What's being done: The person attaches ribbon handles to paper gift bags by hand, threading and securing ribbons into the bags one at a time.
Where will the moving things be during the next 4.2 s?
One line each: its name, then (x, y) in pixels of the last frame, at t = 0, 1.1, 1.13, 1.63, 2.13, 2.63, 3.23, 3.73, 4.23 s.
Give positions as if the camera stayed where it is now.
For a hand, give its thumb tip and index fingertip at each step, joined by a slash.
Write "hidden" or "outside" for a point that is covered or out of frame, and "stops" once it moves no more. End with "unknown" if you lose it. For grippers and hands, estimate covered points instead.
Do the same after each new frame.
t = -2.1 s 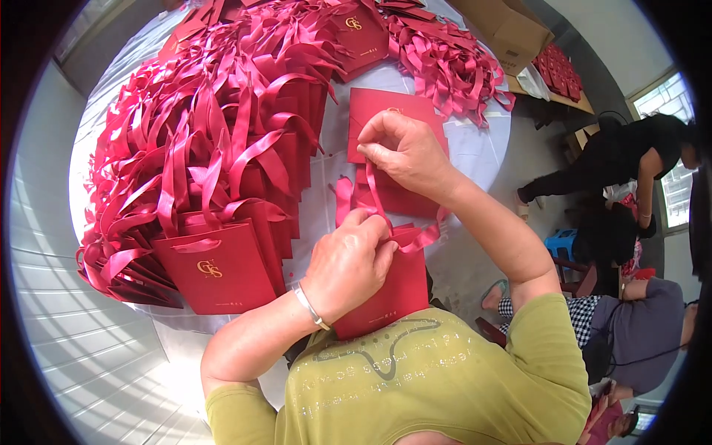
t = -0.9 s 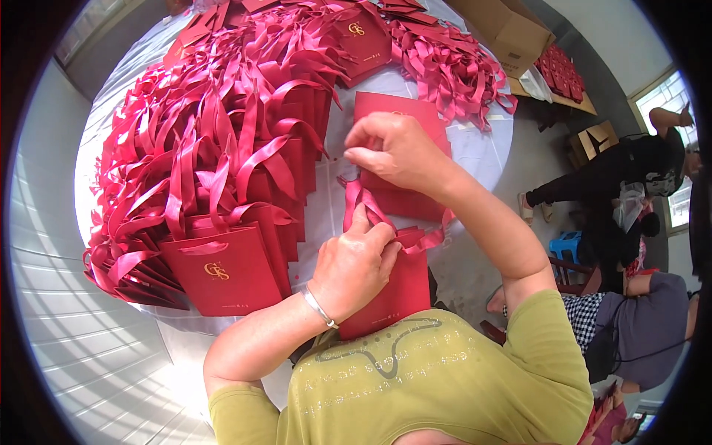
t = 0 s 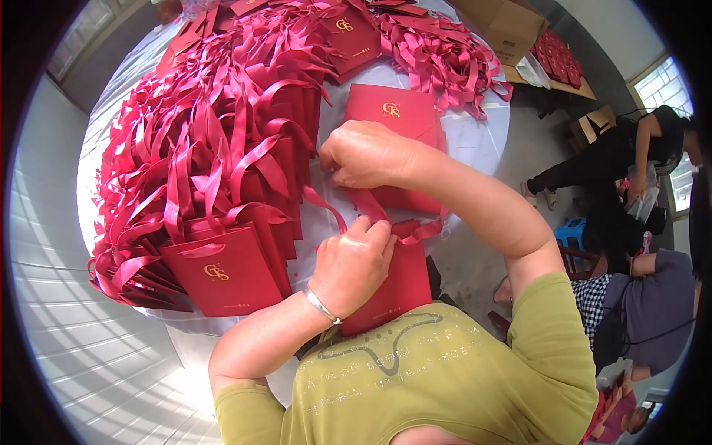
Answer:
red paper gift bag with gold logo: (392, 280) (388, 280) (387, 279) (372, 280) (369, 280) (371, 283) (372, 280) (385, 276) (380, 269)
pink satin ribbon: (403, 230) (401, 227) (401, 227) (397, 229) (392, 216) (447, 227) (457, 205) (450, 222) (396, 224)
left hand: (387, 241)/(380, 234) (390, 233)/(382, 228) (391, 231)/(382, 227) (372, 229)/(364, 227) (369, 227)/(362, 227) (369, 231)/(361, 227) (366, 230)/(362, 226) (378, 234)/(383, 221) (368, 233)/(370, 220)
right hand: (338, 175)/(328, 167) (364, 143)/(368, 136) (364, 140)/(369, 132) (417, 236)/(413, 219) (407, 243)/(407, 231) (470, 275)/(460, 259) (458, 236)/(475, 182) (464, 216)/(473, 194) (405, 235)/(403, 213)

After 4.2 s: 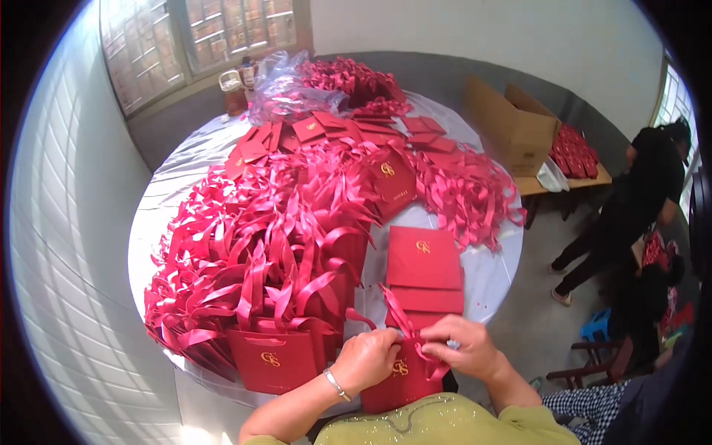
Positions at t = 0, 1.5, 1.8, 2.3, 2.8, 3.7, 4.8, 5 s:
red paper gift bag with gold logo: (403, 376) (409, 368) (404, 369) (404, 372) (401, 375) (419, 377) stops
pink satin ribbon: (418, 343) (409, 319) (410, 319) (408, 319) (409, 319) (429, 367) (429, 372) (424, 372)
left hand: (396, 348)/(398, 338) (381, 338)/(389, 336) (377, 332)/(387, 332) (379, 335)/(384, 332) (380, 337)/(386, 333) (395, 360)/(387, 356) (400, 364)/(405, 354) (392, 364)/(404, 357)
right hand: (425, 351)/(424, 335) (419, 345)/(416, 331) (404, 351)/(409, 345) (403, 349)/(403, 343) (401, 350)/(400, 346) (395, 353)/(394, 352) (396, 349)/(389, 338) (395, 348)/(388, 337)

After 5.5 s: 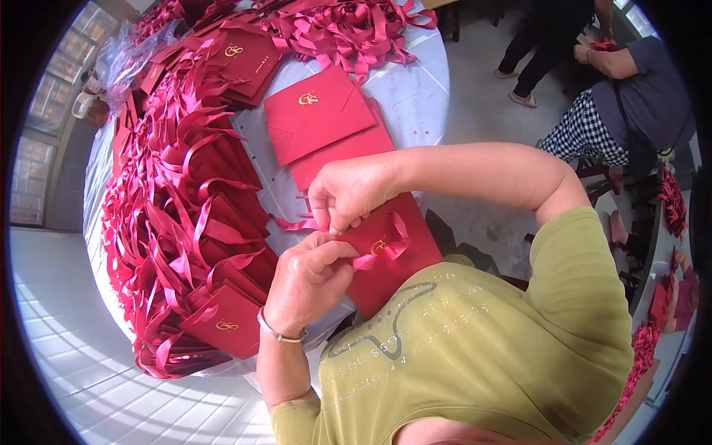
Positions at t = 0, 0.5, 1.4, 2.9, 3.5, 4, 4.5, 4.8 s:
pink satin ribbon: (389, 251) (388, 251) (366, 233) (360, 240) (374, 238) stops
left hand: (348, 268)/(352, 254) (344, 263)/(350, 250) (353, 253)/(341, 234) (361, 254)/(351, 243) stops
right hand: (339, 235)/(328, 227) (331, 231)/(321, 217) (282, 159)/(279, 152) (391, 243)/(388, 234) (392, 200)/(401, 195) (385, 217)/(404, 202) (385, 208)/(400, 202) (381, 197)/(394, 195)

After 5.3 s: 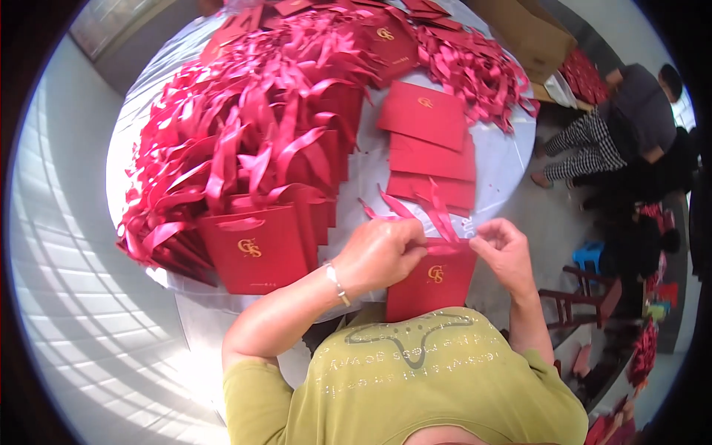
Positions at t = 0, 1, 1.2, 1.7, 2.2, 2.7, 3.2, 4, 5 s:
red paper gift bag with gold logo: (432, 280) (249, 262) (250, 270) (247, 252) (251, 266) stops
pink satin ribbon: (443, 247) (227, 248) (220, 257) (222, 237) (232, 235) stops
red paper gift bag with gold logo: (423, 115) (423, 115) (423, 115) (423, 115) (423, 115) (414, 114) (413, 116) (419, 109) (427, 157)
left hand: (419, 253)/(416, 242) (323, 317)/(317, 318) (268, 299)/(213, 291) (266, 286)/(215, 274) (263, 300)/(225, 287) (284, 296)/(225, 284) (280, 294)/(216, 286) (294, 307)/(220, 292) (382, 228)/(377, 214)
right hand: (469, 241)/(476, 230) (288, 224)/(299, 216) (289, 241)/(295, 217) (293, 255)/(290, 224) (379, 178)/(394, 147) (399, 134)/(418, 111) (395, 145)/(414, 112) (401, 144)/(423, 102) (437, 218)/(445, 166)

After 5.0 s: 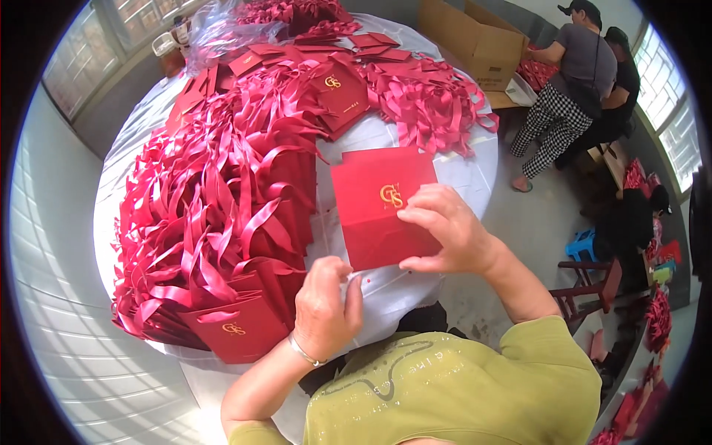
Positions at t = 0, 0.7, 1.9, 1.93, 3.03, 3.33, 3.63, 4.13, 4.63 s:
red paper gift bag with gold logo: (237, 330) (237, 330) (234, 292) (236, 295) (233, 308) stops
red paper gift bag with gold logo: (387, 207) (374, 278) (396, 295) (396, 299) (389, 305) (388, 305) (386, 307) stops
pink satin ribbon: hidden hidden hidden hidden hidden hidden (446, 130) (450, 149) (444, 200)
left hand: (355, 282)/(347, 270) (360, 265)/(356, 239) (396, 271)/(390, 262) (394, 270)/(390, 263) (368, 280)/(368, 266) (375, 286)/(369, 270) (373, 290)/(361, 275) (374, 288)/(361, 277) (368, 285)/(364, 276)
right hand: (408, 263)/(404, 214) (401, 314)/(382, 280) (241, 261)/(225, 225) (242, 269)/(223, 234) (406, 277)/(402, 249) (417, 216)/(419, 203) (441, 140)/(444, 134) (440, 179)/(440, 173) (415, 258)/(415, 250)

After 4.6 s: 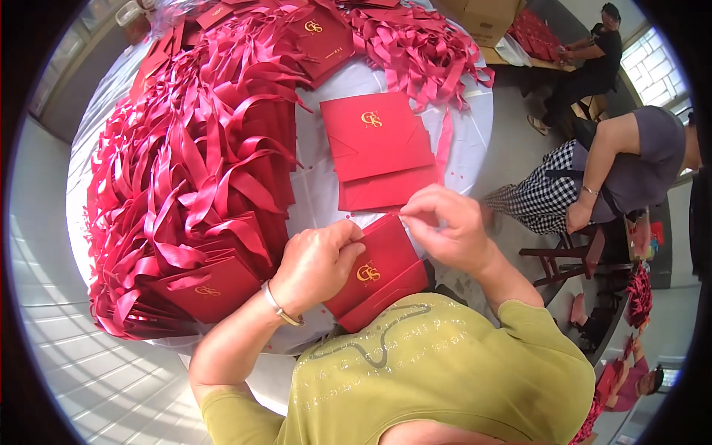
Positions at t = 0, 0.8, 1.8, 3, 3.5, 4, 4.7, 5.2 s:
red paper gift bag with gold logo: (373, 273) (370, 277) (374, 281) (376, 288) (378, 287) (376, 286) (375, 286) (380, 289)
pink satin ribbon: (443, 156) (443, 174) (448, 188) (397, 256) (398, 250) (398, 247) (413, 253) (374, 233)
left hand: (356, 249)/(351, 239) (357, 247)/(369, 234) (358, 251)/(367, 235) (370, 264)/(357, 258) (372, 263)/(360, 256) (373, 259)/(366, 243) (369, 255)/(366, 242) (355, 258)/(361, 244)
right hand: (409, 219)/(410, 211) (395, 243)/(396, 238) (373, 240)/(377, 231) (347, 184)/(348, 173) (362, 165)/(362, 159) (430, 248)/(435, 236) (512, 297)/(491, 243) (390, 239)/(385, 232)

